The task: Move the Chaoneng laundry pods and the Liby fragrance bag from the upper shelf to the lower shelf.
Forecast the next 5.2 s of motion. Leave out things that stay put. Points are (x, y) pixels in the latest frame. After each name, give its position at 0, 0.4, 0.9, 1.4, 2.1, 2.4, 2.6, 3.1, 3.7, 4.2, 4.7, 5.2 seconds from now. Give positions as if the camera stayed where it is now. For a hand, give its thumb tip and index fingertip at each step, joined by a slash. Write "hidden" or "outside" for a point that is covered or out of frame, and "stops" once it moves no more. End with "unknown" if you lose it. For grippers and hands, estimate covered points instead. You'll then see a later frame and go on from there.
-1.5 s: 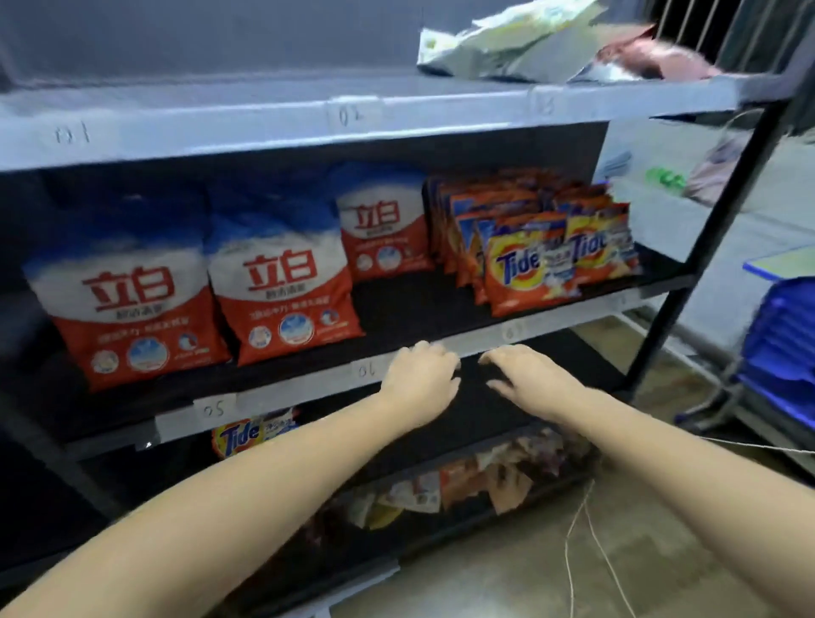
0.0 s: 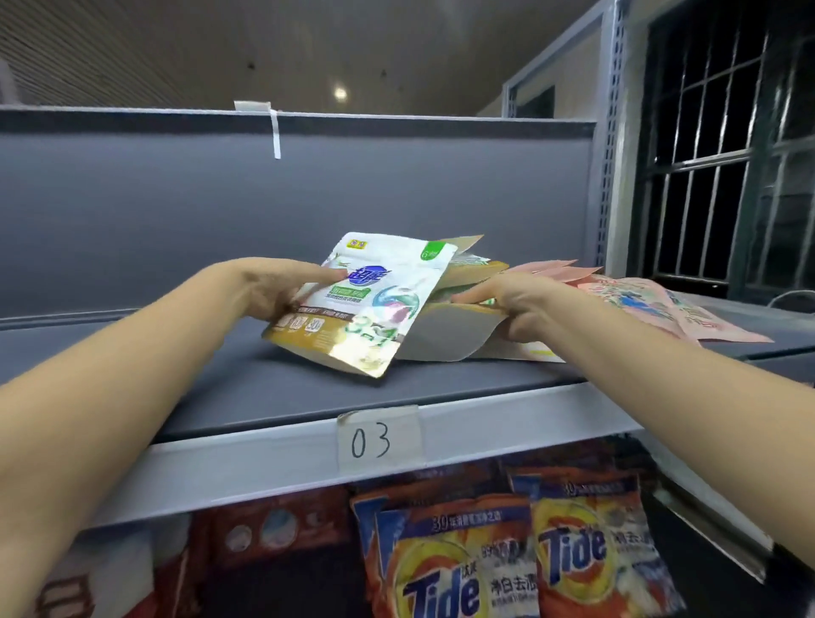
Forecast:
white and gold Chaoneng pod pouch: (360, 303) (347, 261) (182, 406) outside outside outside outside outside outside outside outside outside
white and gold Chaoneng pod pouch: (448, 321) (534, 270) outside outside outside outside outside outside outside outside stops
left hand: (349, 277)/(351, 296) (316, 250)/(320, 259) (163, 361)/(213, 333) outside outside outside outside outside outside outside outside outside
right hand: (447, 312)/(447, 301) (543, 252)/(558, 239) (804, 414)/outside outside outside outside outside outside outside outside outside outside

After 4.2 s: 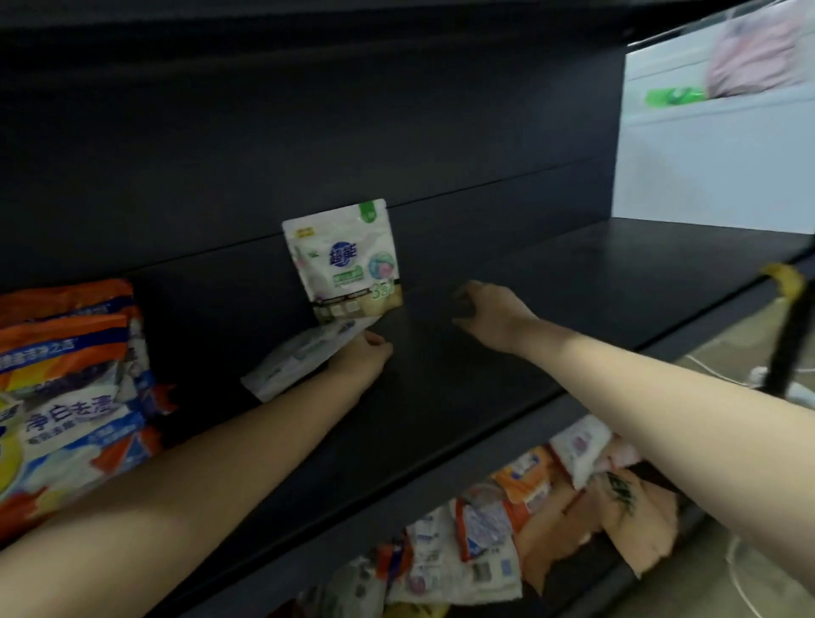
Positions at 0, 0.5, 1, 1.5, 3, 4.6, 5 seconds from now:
white and gold Chaoneng pod pouch: (306, 357) (309, 349) (277, 309) (259, 299) (245, 294) stops
left hand: (386, 337)/(384, 337) (380, 350)/(383, 354) (260, 337)/(222, 341) (239, 319)/(214, 316) (363, 351)/(344, 323) unknown
right hand: (452, 314)/(455, 291) (368, 323)/(353, 307) (328, 279)/(324, 283) (375, 319)/(373, 316) (423, 328)/(417, 316) unknown

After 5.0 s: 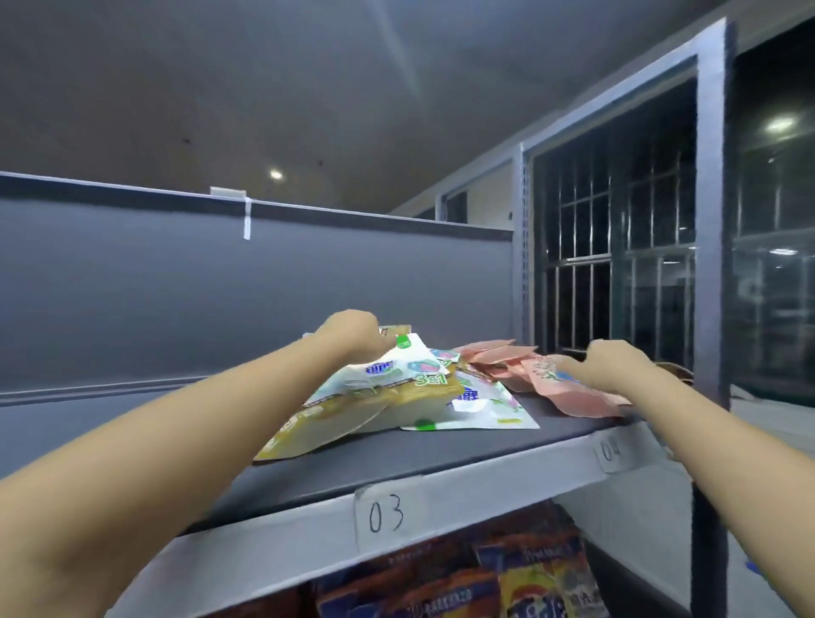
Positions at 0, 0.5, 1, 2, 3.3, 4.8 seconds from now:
white and gold Chaoneng pod pouch: (325, 414) (292, 413) (296, 411) outside outside outside
pink Liby fragrance pouch: (573, 389) (570, 376) (571, 355) outside outside outside
left hand: (394, 334)/(363, 353) (335, 366)/(278, 373) (245, 402)/(219, 388) outside outside outside
right hand: (559, 362)/(584, 369) (560, 383)/(591, 391) (597, 359)/(592, 354) outside outside outside

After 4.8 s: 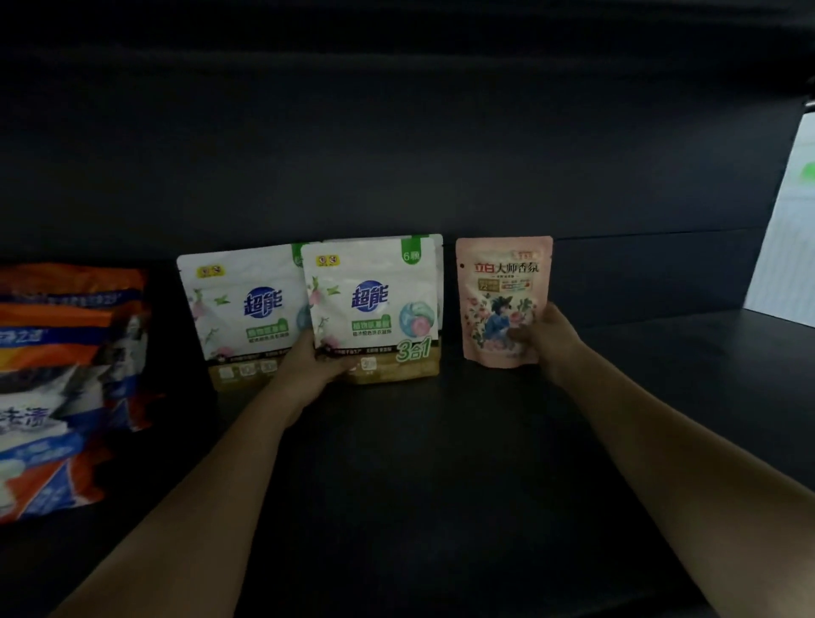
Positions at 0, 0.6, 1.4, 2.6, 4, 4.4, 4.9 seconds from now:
pink Liby fragrance pouch: (504, 302) (481, 292) stops
left hand: (361, 357)/(333, 316) (365, 351)/(326, 317) (364, 376)/(344, 348) outside outside outside outside
right hand: (506, 333)/(514, 313) (487, 334)/(518, 314) (508, 351)/(530, 338) outside outside outside unknown

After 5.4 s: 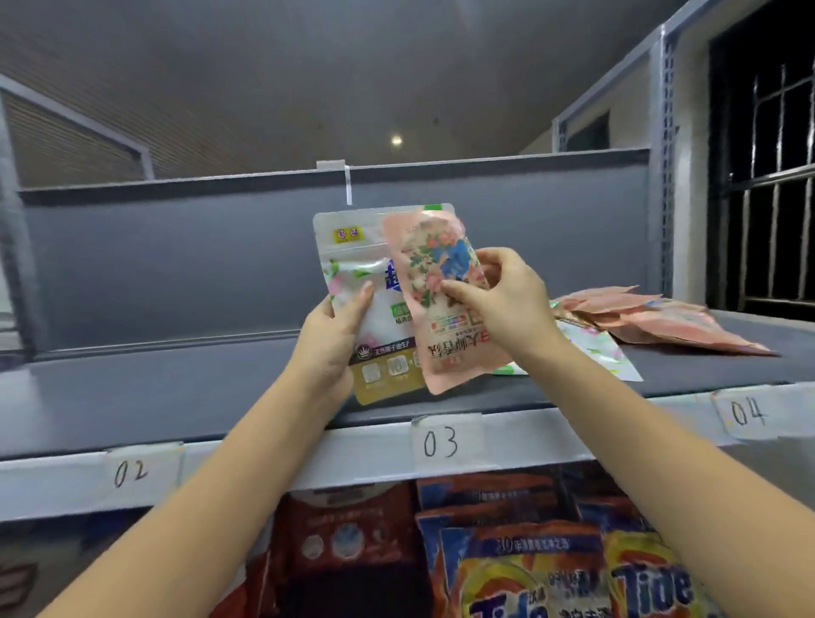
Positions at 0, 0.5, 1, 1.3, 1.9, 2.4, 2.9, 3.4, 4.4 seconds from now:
white and gold Chaoneng pod pouch: (369, 299) (233, 305) outside outside outside outside outside outside outside
pink Liby fragrance pouch: (446, 299) (336, 322) (64, 601) outside outside outside outside outside outside
left hand: (374, 285)/(383, 283) (209, 295)/(233, 287) (3, 578)/(27, 555) outside outside outside outside outside outside
right hand: (439, 277)/(467, 253) (328, 306)/(352, 289) (151, 524)/(213, 489) outside/(260, 565) outside outside outside outside outside

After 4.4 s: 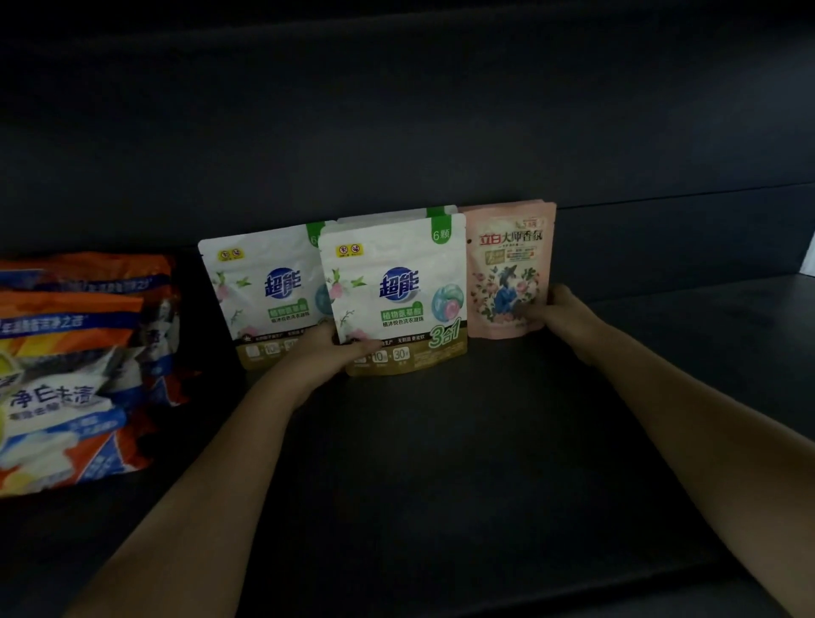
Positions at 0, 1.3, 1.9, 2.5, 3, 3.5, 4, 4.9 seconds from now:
white and gold Chaoneng pod pouch: (395, 294) (524, 143) hidden hidden hidden hidden hidden hidden
pink Liby fragrance pouch: (509, 270) (680, 119) hidden hidden hidden hidden hidden hidden
left hand: (384, 338)/(373, 315) outside unknown
right hand: (513, 309)/(530, 295) outside unknown

